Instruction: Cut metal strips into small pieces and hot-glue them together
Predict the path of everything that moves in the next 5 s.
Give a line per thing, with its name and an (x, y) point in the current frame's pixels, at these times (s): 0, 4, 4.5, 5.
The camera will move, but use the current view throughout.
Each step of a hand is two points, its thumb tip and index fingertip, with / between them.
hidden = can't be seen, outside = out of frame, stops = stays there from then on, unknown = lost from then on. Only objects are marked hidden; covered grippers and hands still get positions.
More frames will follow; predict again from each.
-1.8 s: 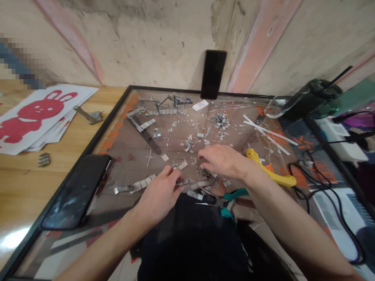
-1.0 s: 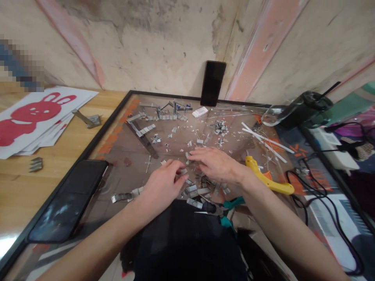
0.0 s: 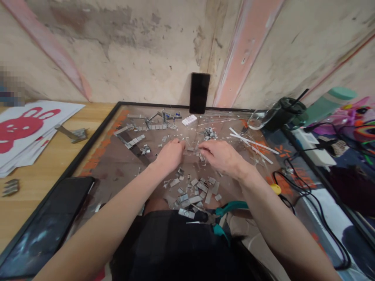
right hand: (203, 151)/(198, 151) (200, 164)/(198, 165) (212, 160)/(209, 161) (213, 158)/(213, 161)

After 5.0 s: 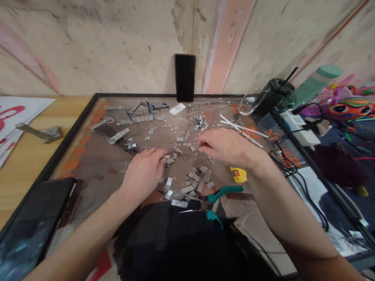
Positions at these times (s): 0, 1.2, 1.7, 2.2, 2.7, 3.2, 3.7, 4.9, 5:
yellow hot glue gun: (238, 175) (238, 175) (238, 175) (238, 175) (238, 175) (238, 175) (238, 175) (262, 143) (255, 146)
green-handled pliers: (212, 205) (212, 205) (212, 205) (212, 205) (210, 208) (240, 205) (245, 195) (242, 199) (242, 199)
left hand: (163, 158)/(168, 156) (177, 166)/(179, 167) (172, 163)/(175, 162) (175, 194)/(175, 187) (169, 176)/(171, 175) (179, 185)/(178, 179) (213, 223)/(222, 205) (200, 174)/(201, 169) (202, 164)/(204, 158)
right hand: (202, 146)/(203, 150) (200, 165)/(201, 167) (200, 175)/(201, 175) (199, 169)/(199, 167) (224, 199)/(214, 198) (252, 200)/(246, 202) (255, 194)/(251, 190) (277, 159)/(262, 161) (268, 162)/(253, 162)

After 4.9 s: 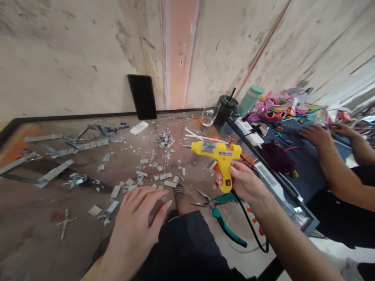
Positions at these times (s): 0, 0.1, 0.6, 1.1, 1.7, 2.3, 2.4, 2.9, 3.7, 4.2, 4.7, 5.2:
yellow hot glue gun: (219, 155) (213, 159) (202, 171) (198, 170) (180, 177) (185, 174) (183, 175) (187, 175) (184, 186) (180, 197) (189, 195) (198, 189)
long metal staple strip: (150, 243) (150, 243) (150, 243) (150, 243) (150, 243) (150, 243) (150, 243) (147, 244) (142, 245) (152, 239) (143, 252) (142, 253)
left hand: (166, 200)/(167, 193) (165, 190)/(167, 183) (175, 177)/(177, 177) (148, 204)/(150, 203) (154, 201)/(155, 200) (108, 195)/(115, 188) (103, 194)/(112, 185) (153, 235)/(151, 230) (136, 241)/(144, 254) (141, 251)/(154, 232) (124, 257)/(145, 239) (112, 239)/(125, 224)
right hand: (230, 168)/(221, 172) (224, 173)/(214, 175) (208, 184)/(198, 182) (207, 180)/(201, 185) (184, 193)/(181, 194) (192, 188)/(190, 177) (191, 189)/(189, 178) (192, 189)/(193, 181) (192, 198)/(188, 196) (184, 211)/(184, 206) (194, 205)/(191, 199) (201, 202)/(197, 194)

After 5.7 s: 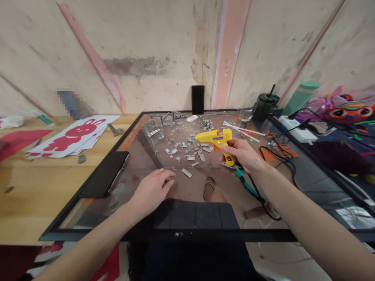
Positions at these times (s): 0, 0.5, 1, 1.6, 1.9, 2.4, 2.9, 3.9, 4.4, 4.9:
yellow hot glue gun: (218, 138) (219, 140) (221, 143) (222, 146) (216, 148) (221, 144) (231, 134) (239, 131) (236, 134) (244, 132)
left hand: (172, 180)/(176, 178) (168, 158)/(169, 161) (172, 154)/(171, 153) (171, 151)/(172, 148) (177, 154)/(178, 154) (177, 153)/(179, 155) (176, 152)/(179, 152) (216, 148)/(213, 145) (204, 144)/(203, 145) (214, 146)/(217, 145)
right hand: (219, 147)/(218, 146) (219, 146)/(218, 148) (220, 149)/(219, 152) (220, 153)/(221, 158) (215, 153)/(215, 160) (220, 149)/(218, 152) (231, 140)/(227, 143) (238, 138)/(237, 141) (236, 141)/(233, 145) (242, 138)/(241, 144)

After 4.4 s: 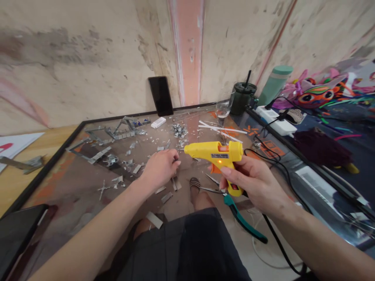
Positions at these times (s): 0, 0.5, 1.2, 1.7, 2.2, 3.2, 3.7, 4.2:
yellow hot glue gun: (218, 155) (227, 147) (223, 150) (210, 166) (207, 171) (198, 190) (196, 192) (195, 195)
long metal staple strip: (155, 219) (155, 219) (155, 219) (155, 219) (155, 219) (151, 218) (134, 224) (135, 226)
short metal staple piece: hidden (197, 158) (187, 160) (152, 188) (154, 228) hidden hidden hidden
left hand: (178, 161)/(177, 162) (191, 163)/(195, 158) (185, 159)/(190, 156) (152, 189)/(156, 186) (153, 225)/(164, 222) (152, 221)/(151, 216) (134, 229)/(139, 214) (132, 229)/(140, 205)
right hand: (219, 169)/(216, 171) (227, 158)/(227, 163) (223, 162)/(220, 165) (210, 180)/(210, 181) (207, 185)/(208, 185) (201, 204)/(200, 201) (199, 205)/(199, 204) (200, 209)/(200, 211)

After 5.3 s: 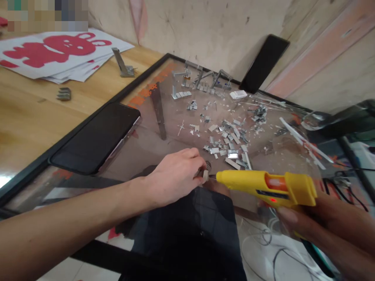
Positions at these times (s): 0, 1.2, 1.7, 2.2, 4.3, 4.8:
yellow hot glue gun: hidden (247, 177) (247, 175) (247, 176) hidden (244, 170)

